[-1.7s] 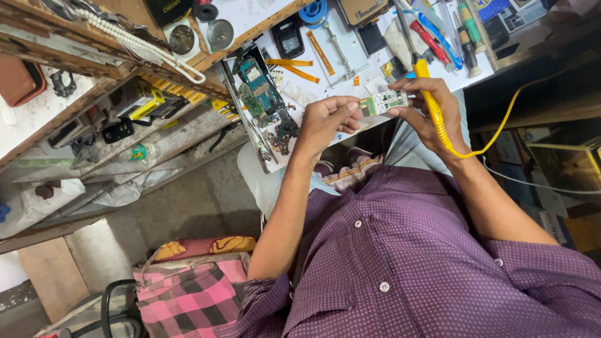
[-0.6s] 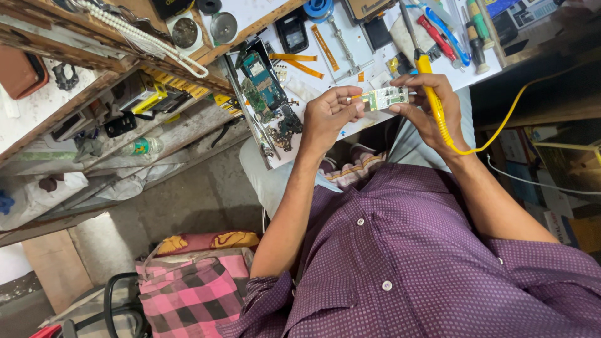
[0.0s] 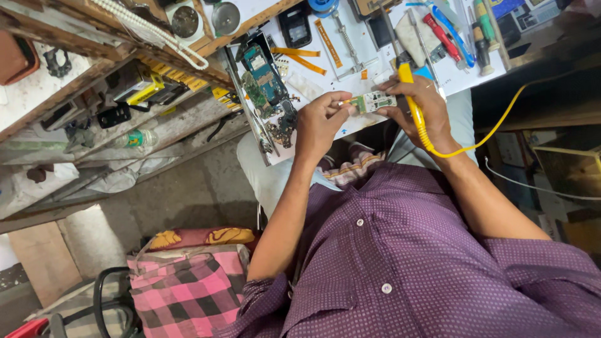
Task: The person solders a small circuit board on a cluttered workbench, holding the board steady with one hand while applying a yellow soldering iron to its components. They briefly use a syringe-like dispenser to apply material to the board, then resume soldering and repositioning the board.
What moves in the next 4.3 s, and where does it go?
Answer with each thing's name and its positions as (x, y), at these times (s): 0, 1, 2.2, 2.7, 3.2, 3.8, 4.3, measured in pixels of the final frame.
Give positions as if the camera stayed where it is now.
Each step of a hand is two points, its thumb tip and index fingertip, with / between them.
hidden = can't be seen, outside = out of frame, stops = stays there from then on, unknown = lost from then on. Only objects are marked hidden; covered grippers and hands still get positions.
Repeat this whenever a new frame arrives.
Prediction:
yellow soldering iron: (410, 90) (446, 121) (435, 130) (436, 126) (437, 122) (445, 121) (443, 122)
small orange flex cable: (346, 101) (349, 110) (357, 109) stops
left hand: (351, 109)/(348, 96) (350, 113)/(346, 108) (356, 113)/(352, 108) stops
right hand: (380, 110)/(392, 92) (419, 116)/(429, 106) (407, 123)/(416, 117) (409, 120)/(418, 114) (409, 117)/(422, 114) (419, 116)/(431, 110) (416, 118)/(428, 115)

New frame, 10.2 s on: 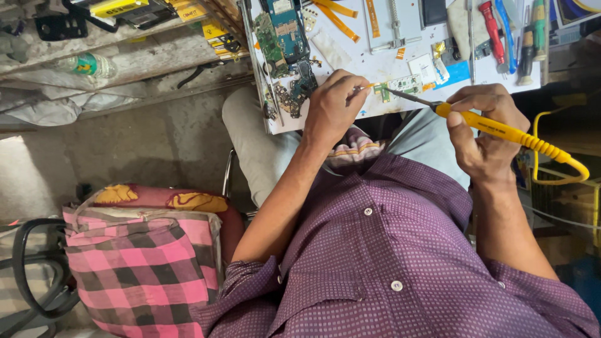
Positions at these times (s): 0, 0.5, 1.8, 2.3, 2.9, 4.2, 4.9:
yellow soldering iron: (474, 120) (498, 117) (414, 113) (369, 102) (355, 102) (377, 108) (388, 95)
syringe with purple label: hidden hidden hidden outside outside (440, 98) (446, 94)
small orange flex cable: (367, 86) (354, 74) hidden hidden hidden hidden hidden
left hand: (367, 90)/(364, 83) (355, 77)/(349, 73) (406, 103)/(413, 106) (362, 93)/(377, 91) (348, 95)/(364, 90) (365, 102)/(385, 94) (375, 92)/(397, 78)
right hand: (448, 110)/(459, 106) (480, 107)/(484, 101) (395, 141)/(442, 93) (483, 107)/(486, 96) outside (446, 109)/(453, 95) (433, 112)/(459, 82)

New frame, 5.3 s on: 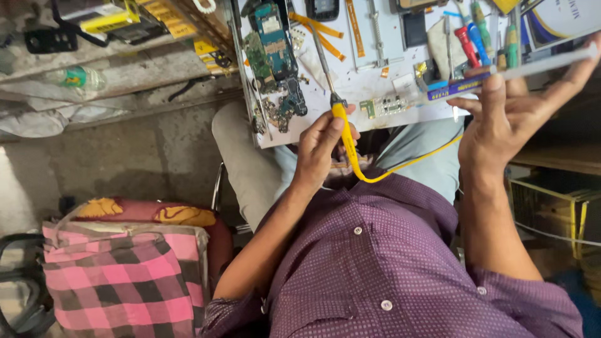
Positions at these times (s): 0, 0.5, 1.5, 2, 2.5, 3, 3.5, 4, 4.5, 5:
syringe with purple label: (488, 79) (444, 79) (432, 89) (432, 89) (429, 90) (428, 91) (429, 91) (433, 88) (437, 89) (492, 78)
right hand: (491, 86)/(583, 68) (435, 89)/(545, 57) (427, 106)/(508, 81) (427, 101)/(508, 80) (423, 99)/(510, 76) (424, 101)/(506, 79) (426, 99)/(508, 76) (428, 97)/(515, 75) (435, 100)/(515, 79) (484, 87)/(585, 64)

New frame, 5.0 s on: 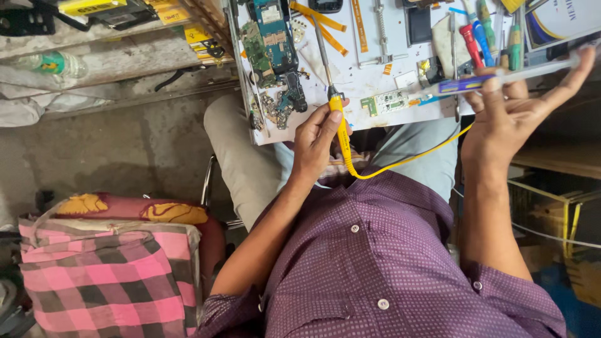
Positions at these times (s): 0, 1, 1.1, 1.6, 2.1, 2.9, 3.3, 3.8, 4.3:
yellow soldering iron: (340, 120) (340, 119) (340, 119) (340, 118) (340, 120) (339, 120) (340, 119) (416, 110) (479, 140)
syringe with purple label: (493, 80) (434, 93) (431, 93) (428, 95) (449, 90) (503, 17) (491, 23) stops
left hand: (336, 115)/(347, 103) (336, 114)/(347, 101) (337, 115)/(347, 102) (337, 113)/(348, 100) (336, 114)/(347, 102) (335, 113)/(345, 101) (336, 112)/(347, 102) (414, 104)/(417, 100) (468, 136)/(470, 135)
right hand: (484, 88)/(582, 69) (427, 98)/(516, 78) (423, 101)/(508, 79) (417, 102)/(499, 80) (450, 102)/(555, 95) (494, 33)/(492, 16) (533, 39)/(526, 21) (380, 202)/(381, 158) (465, 152)/(492, 128)

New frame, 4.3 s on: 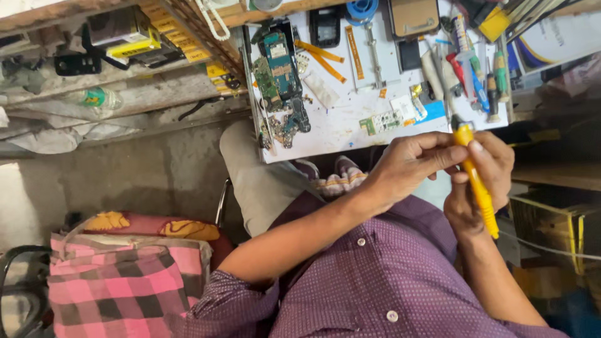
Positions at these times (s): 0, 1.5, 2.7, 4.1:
yellow soldering iron: (470, 158) (491, 183) (453, 185) (443, 184)
left hand: (460, 154)/(465, 154) (367, 137)/(360, 111) (364, 132)/(362, 119) (364, 132)/(361, 122)
right hand: (457, 169)/(480, 145) (454, 167)/(475, 161) (423, 171)/(441, 165) (412, 169)/(429, 163)

